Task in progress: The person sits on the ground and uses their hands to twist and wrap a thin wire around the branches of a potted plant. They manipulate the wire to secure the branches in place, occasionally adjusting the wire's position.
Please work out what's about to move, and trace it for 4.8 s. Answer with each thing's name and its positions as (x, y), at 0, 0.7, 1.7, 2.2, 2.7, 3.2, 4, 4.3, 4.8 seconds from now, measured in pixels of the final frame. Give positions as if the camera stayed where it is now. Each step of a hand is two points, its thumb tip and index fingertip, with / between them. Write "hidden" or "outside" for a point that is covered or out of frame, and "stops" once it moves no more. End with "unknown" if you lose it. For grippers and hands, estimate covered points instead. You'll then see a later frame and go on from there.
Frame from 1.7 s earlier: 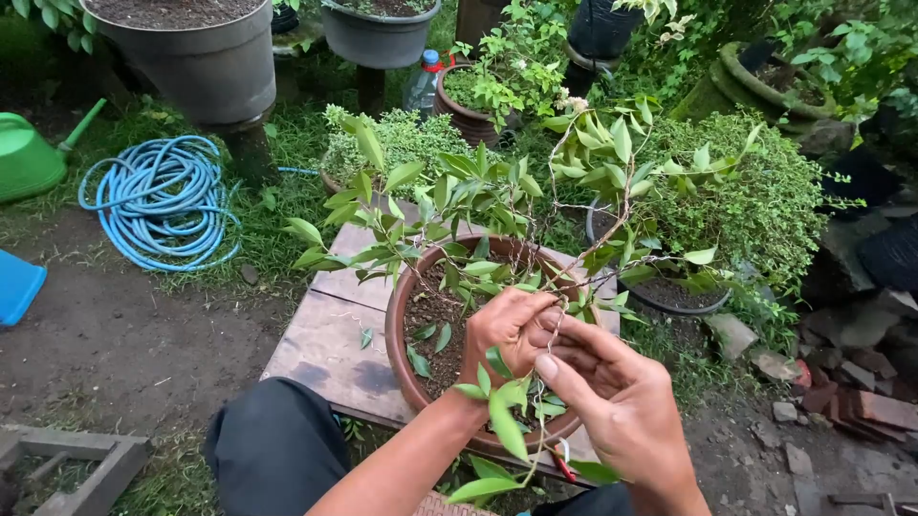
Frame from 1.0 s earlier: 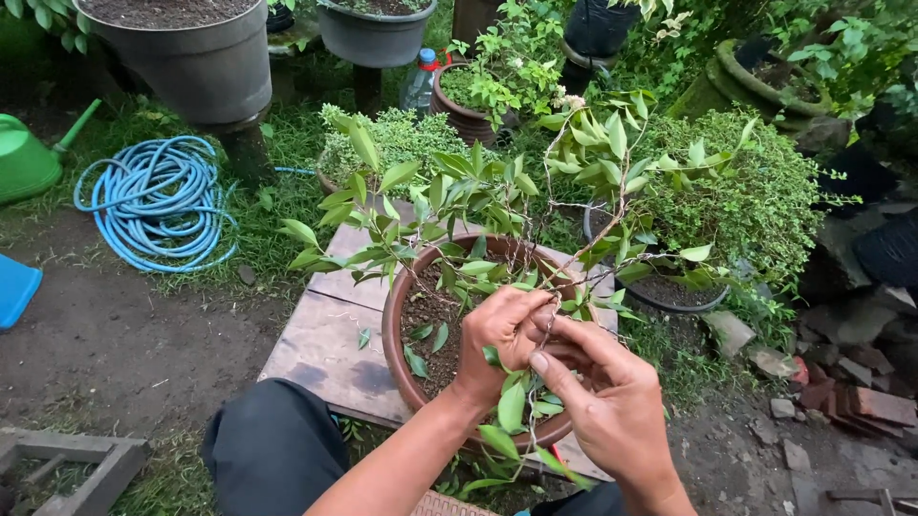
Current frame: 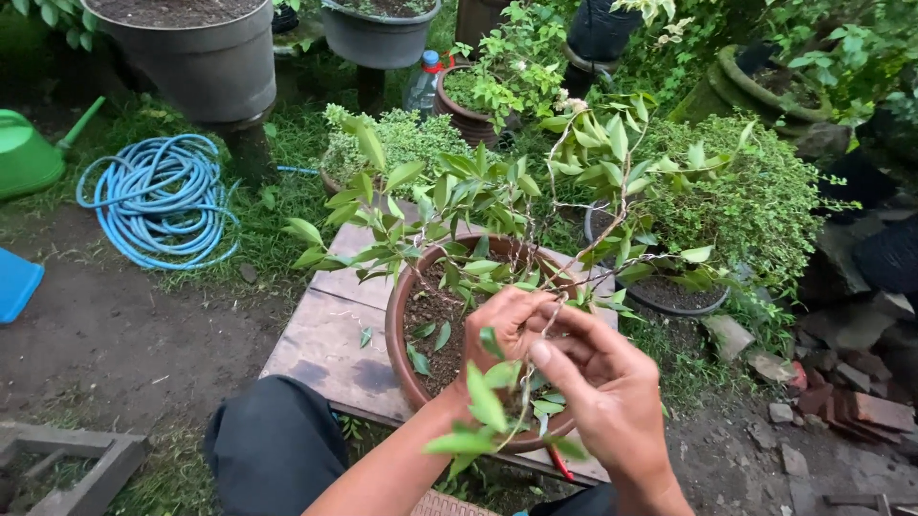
thin silver wire: hidden hidden hidden hidden (498, 484) (532, 479) (538, 465) (526, 461) (521, 485)
left hand: (563, 319)/(555, 298) (527, 315)/(543, 302) (383, 349)/(384, 352) (380, 408)/(380, 408) (490, 502)/(493, 498) (527, 493)/(534, 497) (536, 481)/(537, 484) (527, 480)/(533, 479) (532, 486)/(543, 480)
right hand: (536, 359)/(545, 304) (562, 369)/(572, 336) (538, 415)/(541, 386) (521, 436)/(531, 413) (517, 485)/(512, 473) (555, 477)/(549, 468) (556, 481)/(556, 467) (538, 484)/(539, 467) outside/(529, 502)

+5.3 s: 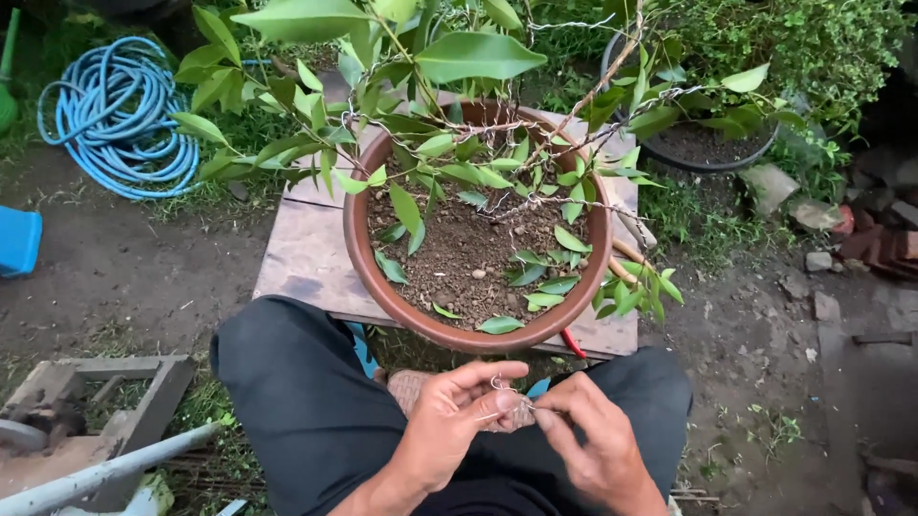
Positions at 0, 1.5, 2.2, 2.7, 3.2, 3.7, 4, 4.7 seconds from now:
thin silver wire: (516, 401) (527, 397) (545, 388) (567, 384) (582, 363) (587, 374) (549, 414) (510, 447)
left hand: (515, 393)/(525, 367) (507, 397)/(516, 395) (517, 400)/(516, 391) (484, 398)/(503, 402) (471, 388)/(481, 391) (473, 380)/(471, 372) (489, 406)/(493, 407) (509, 433)/(513, 440)
right hand: (542, 412)/(540, 409) (546, 432)/(546, 408) (576, 399)/(556, 379) (636, 386)/(590, 372) (629, 364)/(608, 359) (627, 380)/(606, 373) (569, 415)/(562, 380) (509, 440)/(506, 443)

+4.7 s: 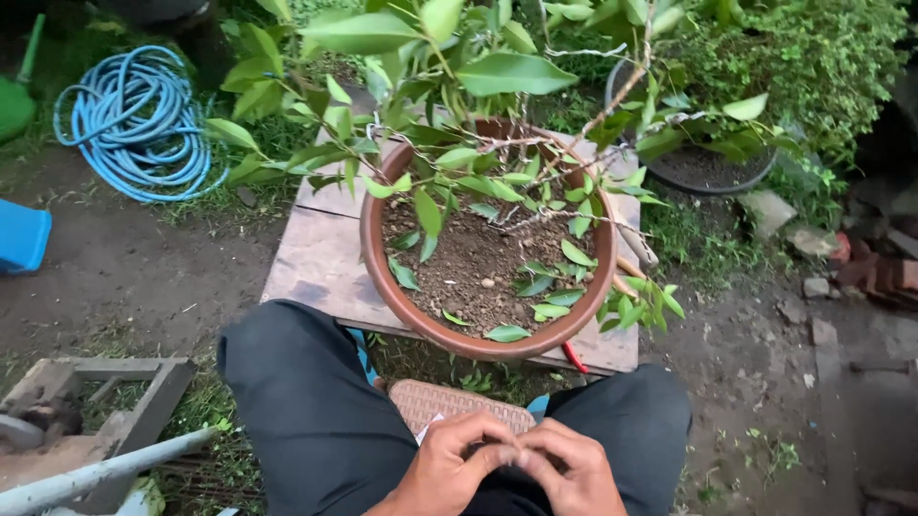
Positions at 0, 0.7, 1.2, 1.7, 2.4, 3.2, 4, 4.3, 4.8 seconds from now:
thin silver wire: (514, 456) (498, 408) (527, 420) (521, 384) (524, 397) (526, 355) (535, 340) (536, 339) (529, 340)
left hand: (513, 442)/(517, 449) (483, 412)/(497, 417) (524, 421)/(538, 414) (521, 391)/(520, 393) (508, 383)/(515, 375) (508, 344)/(515, 348) (524, 327)/(524, 321) (524, 323)/(525, 321) (520, 324)/(528, 328)
right hand: (513, 449)/(510, 452) (502, 440)/(508, 404) (550, 401)/(538, 387) (544, 385)/(534, 375) (533, 395)/(526, 393) (535, 370)/(532, 353) (547, 359)/(538, 343) (542, 353)/(537, 337) (531, 357)/(530, 344)

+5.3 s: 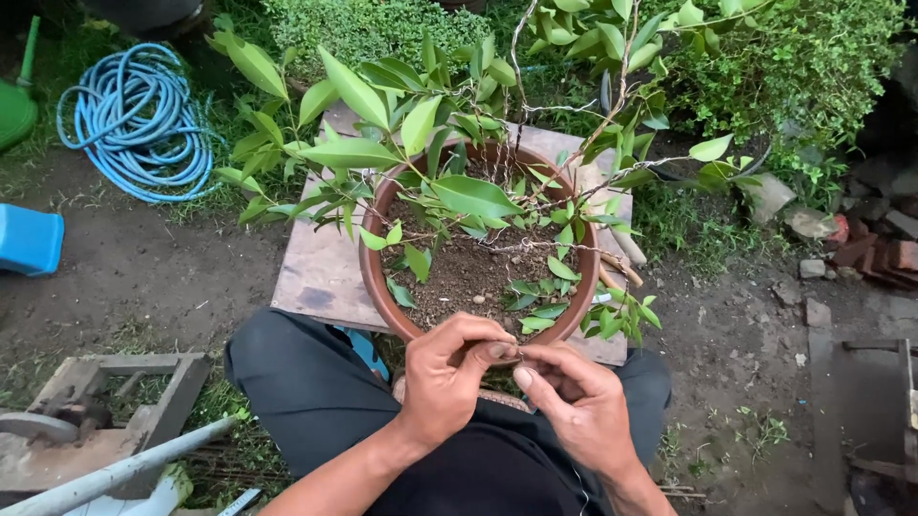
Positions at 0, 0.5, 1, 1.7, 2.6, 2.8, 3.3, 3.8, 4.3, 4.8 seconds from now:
thin silver wire: (519, 354) (514, 361) (507, 352) (492, 345) (561, 336) (562, 339) (558, 357) (533, 347) stops
left hand: (505, 341)/(510, 340) (501, 333)/(499, 337) (503, 337)/(501, 341) (488, 325)/(488, 328) (551, 352)/(568, 342) (548, 360)/(562, 348) (548, 366)/(555, 370) (518, 356)/(524, 362) (513, 359)/(536, 337) (523, 359)/(529, 348)
right hand: (519, 378)/(515, 353) (522, 374)/(517, 364) (510, 367)/(506, 352) (513, 365)/(501, 340) (594, 327)/(588, 300) (596, 334)/(590, 303) (588, 340)/(589, 324) (582, 363)/(552, 354) (559, 380)/(542, 369) (536, 366)/(540, 355)

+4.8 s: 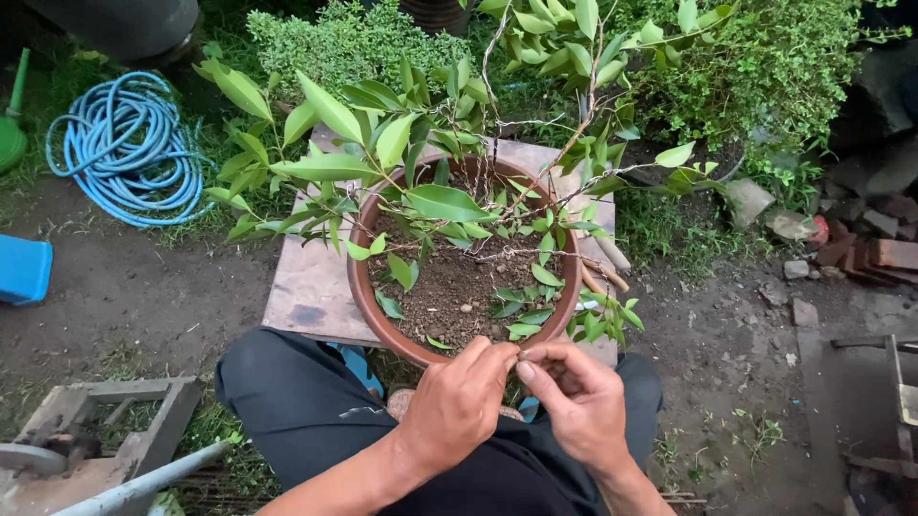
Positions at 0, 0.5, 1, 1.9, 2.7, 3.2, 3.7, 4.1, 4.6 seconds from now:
thin silver wire: (514, 355) (508, 359) (499, 357) (523, 370) (536, 375) (524, 370) (531, 370) (544, 379) (551, 371)
left hand: (508, 364)/(513, 353) (497, 357)/(507, 370) (491, 349)/(495, 368) (524, 363)/(525, 389) (523, 380)/(536, 393) (528, 376)/(529, 386) (525, 382)/(534, 393) (529, 394)/(536, 408) (521, 395)/(533, 401)
right hand: (522, 371)/(525, 360) (535, 359)/(527, 342) (554, 334)/(551, 326) (544, 358)/(539, 356) (574, 346)/(559, 351) (538, 358)/(539, 354) (550, 348)/(550, 343) (589, 331)/(586, 323) (617, 318)/(619, 310)

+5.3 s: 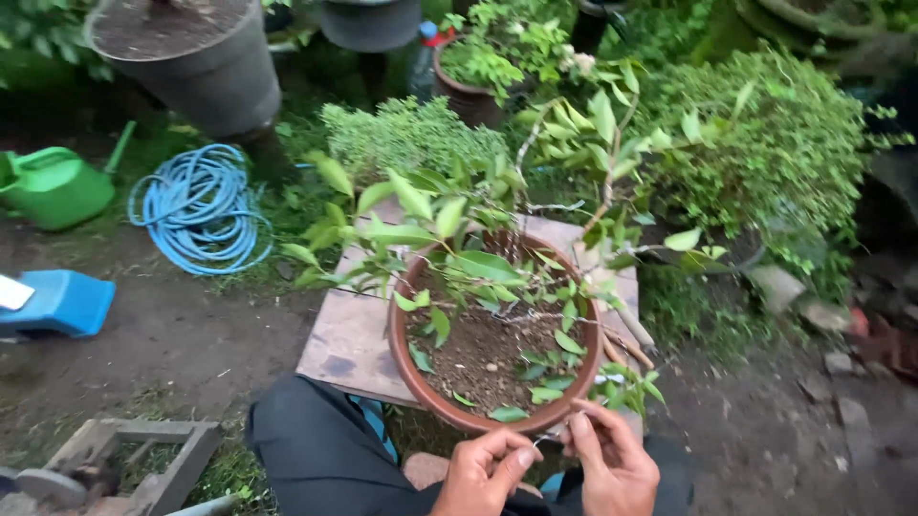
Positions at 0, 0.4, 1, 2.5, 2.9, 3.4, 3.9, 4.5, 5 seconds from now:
thin silver wire: (545, 437) (532, 440) (540, 447) (590, 474) (586, 486) (603, 461) (587, 476) (557, 515) outside
left hand: (523, 446)/(541, 451) (511, 451)/(525, 450) (528, 457)/(543, 459) (515, 507)/(525, 514) (511, 513)/outside (491, 483)/(501, 476) (472, 469)/(481, 481) (443, 428)/(433, 400) (434, 431)/(441, 431)
right hand: (576, 419)/(573, 401) (554, 415)/(559, 406) (569, 407)/(565, 405) (649, 436)/(649, 434) (647, 450)/(648, 463) (685, 441)/(687, 446) (665, 455)/(675, 461) (514, 476)/(506, 465) (448, 467)/(443, 464)

